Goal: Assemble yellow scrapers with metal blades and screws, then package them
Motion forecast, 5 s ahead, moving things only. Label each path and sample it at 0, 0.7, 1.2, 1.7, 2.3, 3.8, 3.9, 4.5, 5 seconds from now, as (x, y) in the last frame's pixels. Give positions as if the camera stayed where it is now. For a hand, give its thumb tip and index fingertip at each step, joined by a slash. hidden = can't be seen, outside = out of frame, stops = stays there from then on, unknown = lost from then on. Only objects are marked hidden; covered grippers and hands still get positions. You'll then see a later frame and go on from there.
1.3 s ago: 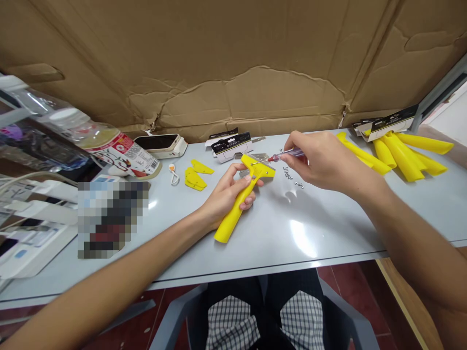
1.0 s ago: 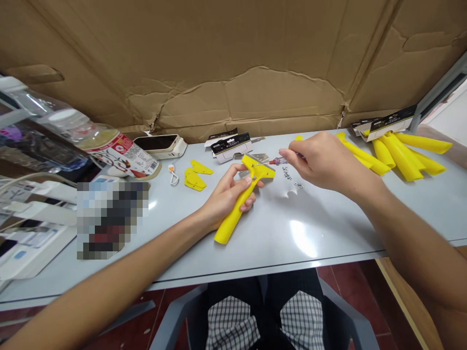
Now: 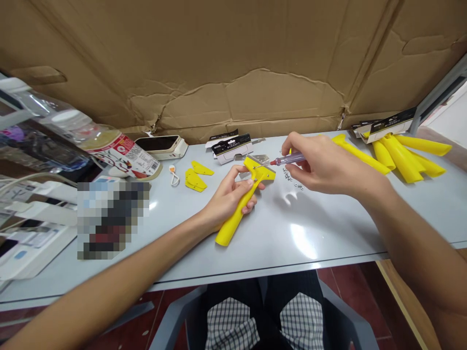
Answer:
yellow scraper with blade: (242, 206) (242, 206) (241, 206) (242, 206) (241, 205) (241, 205) (241, 206) (242, 204) (252, 189)
small purple screwdriver: (283, 160) (283, 161) (283, 161) (284, 162) (288, 166) hidden hidden hidden (299, 185)
left hand: (260, 179)/(249, 174) (261, 179)/(249, 174) (260, 179)/(249, 174) (261, 179)/(250, 174) (258, 178)/(253, 174) (263, 189)/(248, 168) (263, 188)/(250, 168) (259, 179)/(256, 181) (261, 183)/(261, 189)
right hand: (289, 167)/(283, 157) (285, 167)/(285, 159) (282, 161)/(289, 162) (284, 164)/(281, 167) (293, 170)/(284, 167) (275, 170)/(262, 164) (274, 170)/(264, 167) (280, 166)/(276, 167) (276, 152)/(279, 146)

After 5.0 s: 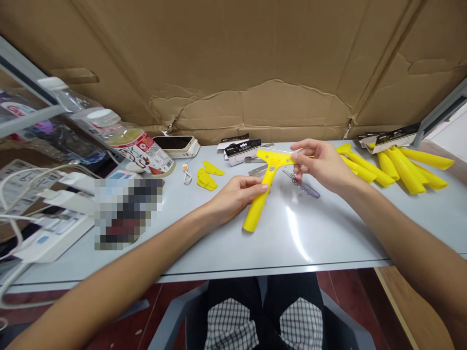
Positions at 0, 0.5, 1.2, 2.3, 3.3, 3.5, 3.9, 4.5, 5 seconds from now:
yellow scraper with blade: (263, 191) (267, 190) (281, 182) (283, 174) (318, 137) (314, 139) (299, 153) (273, 191) (269, 191)
black and white packaging card: hidden hidden (227, 146) (224, 82) (279, 180) (281, 181) (277, 172) (277, 178) (271, 174)
left hand: (272, 186)/(270, 191) (277, 189)/(275, 191) (226, 155)/(224, 137) (221, 102)/(208, 113) (265, 180)/(263, 185) (268, 181)/(266, 185) (265, 173)/(262, 177) (266, 176)/(259, 180) (267, 179)/(264, 173)
right hand: (287, 157)/(290, 152) (278, 165)/(279, 167) (294, 155)/(295, 156) (297, 149)/(297, 151) (345, 122)/(342, 127) (341, 127)/(342, 126) (319, 134)/(322, 139) (299, 154)/(303, 153) (286, 157)/(295, 160)

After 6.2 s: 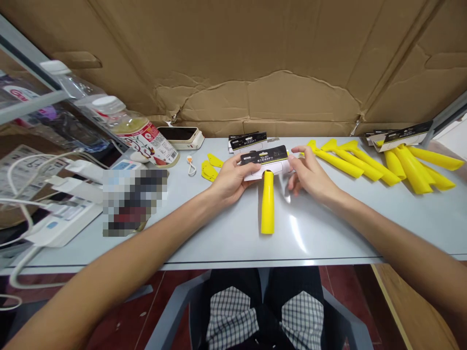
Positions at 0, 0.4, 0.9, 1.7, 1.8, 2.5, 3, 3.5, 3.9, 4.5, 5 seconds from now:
yellow scraper with blade: (268, 193) (274, 192) (273, 199) (275, 201) (275, 201) (275, 202) (275, 202) (275, 202) (275, 202) (279, 206) (369, 255)
black and white packaging card: (265, 162) (265, 164) (265, 168) (270, 169) (270, 169) (268, 170) (268, 170) (268, 170) (268, 170) (269, 191) (342, 229)
left hand: (263, 167)/(256, 156) (265, 168)/(255, 154) (263, 173)/(261, 166) (268, 177)/(269, 175) (268, 176)/(269, 175) (248, 206)/(251, 190) (253, 211)/(251, 188) stops
right hand: (285, 157)/(289, 153) (265, 203)/(265, 180) (268, 210)/(264, 191) (280, 179)/(276, 176) (285, 176)/(279, 172) (297, 206)/(293, 185) (286, 211)/(286, 181) (285, 212)/(286, 184) (282, 194)/(284, 191) (286, 211)/(274, 196) (370, 259)/(346, 235)

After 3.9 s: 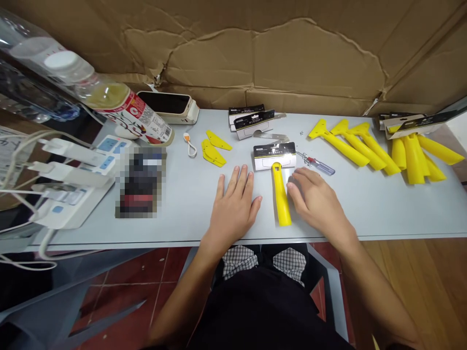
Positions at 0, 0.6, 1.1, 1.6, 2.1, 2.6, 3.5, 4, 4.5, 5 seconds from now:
yellow scraper with blade: (279, 188) (284, 192) (355, 237) (456, 147) (403, 140) (398, 141) (407, 156) stops
black and white packaging card: (275, 156) (275, 178) (338, 215) (444, 117) (402, 123) stops
yellow scraper handle: (339, 144) (339, 144) (339, 144) (339, 144) (339, 144) (339, 144) (328, 139) (292, 174) (287, 192) (282, 194)
left hand: (258, 196)/(254, 172) (260, 196)/(253, 174) (259, 197)/(254, 173) (258, 197)/(253, 173) (257, 198)/(254, 174) (258, 197)/(254, 174) (258, 197)/(253, 176) (265, 152)/(259, 133) (270, 159)/(272, 161) (257, 141)/(268, 144)
right hand: (290, 184)/(289, 177) (291, 198)/(279, 181) (356, 238)/(340, 218) (448, 142)/(452, 123) (394, 137)/(403, 127) (393, 137)/(399, 131) (340, 149)/(338, 140) (303, 179)/(291, 170) (278, 179)/(289, 188) (305, 143)/(298, 159)

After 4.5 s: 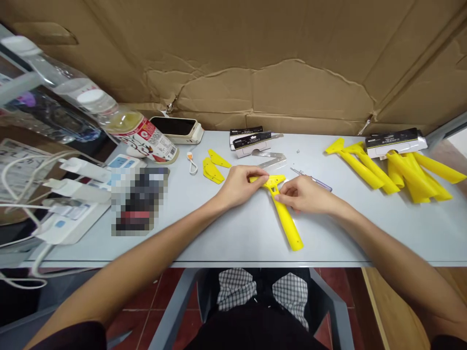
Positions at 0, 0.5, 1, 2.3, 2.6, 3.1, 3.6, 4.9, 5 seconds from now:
yellow clamp plate: (219, 159) (219, 159) (219, 159) (219, 159) (219, 159) (219, 159) (218, 159) (239, 178) (239, 178)
left hand: (266, 178)/(268, 179) (251, 161)/(262, 164) (233, 164)/(250, 160) (235, 173)/(246, 166) (208, 181)/(216, 168) (204, 183)/(207, 169) (218, 164)/(220, 153) (241, 167)/(242, 163) (240, 165)/(241, 162)
right hand: (274, 198)/(285, 206) (297, 163)/(293, 177) (312, 152)/(293, 162) (370, 173)/(341, 172) (368, 172)/(341, 171) (361, 173)/(341, 174) (310, 158)/(309, 164) (285, 157)/(284, 155) (279, 154)/(280, 153)

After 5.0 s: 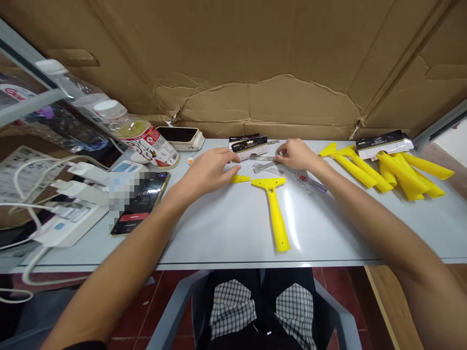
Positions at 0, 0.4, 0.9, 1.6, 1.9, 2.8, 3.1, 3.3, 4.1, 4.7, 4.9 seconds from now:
yellow scraper handle: (275, 213) (275, 213) (280, 213) (273, 213) (273, 218) (274, 223) stops
yellow clamp plate: (238, 179) hidden hidden (228, 176) stops
metal scraper blade: (268, 159) (268, 161) (272, 160) (285, 164) (277, 168) (274, 175) (274, 175) (274, 176) (275, 171) (273, 177) (272, 178)
left hand: (239, 167)/(240, 165) (259, 183)/(256, 174) (263, 185)/(260, 182) (264, 179)/(267, 175) (265, 180)/(269, 179) (270, 183)/(272, 180) stops
right hand: (276, 157)/(277, 157) (279, 161)/(278, 162) (285, 159)/(284, 164) (293, 167)/(295, 173) (291, 171)/(291, 178) (288, 176)/(287, 181) (288, 175)/(286, 180) (287, 175)/(286, 180) (289, 171)/(287, 176) (286, 176)/(285, 181) (286, 176)/(285, 182)

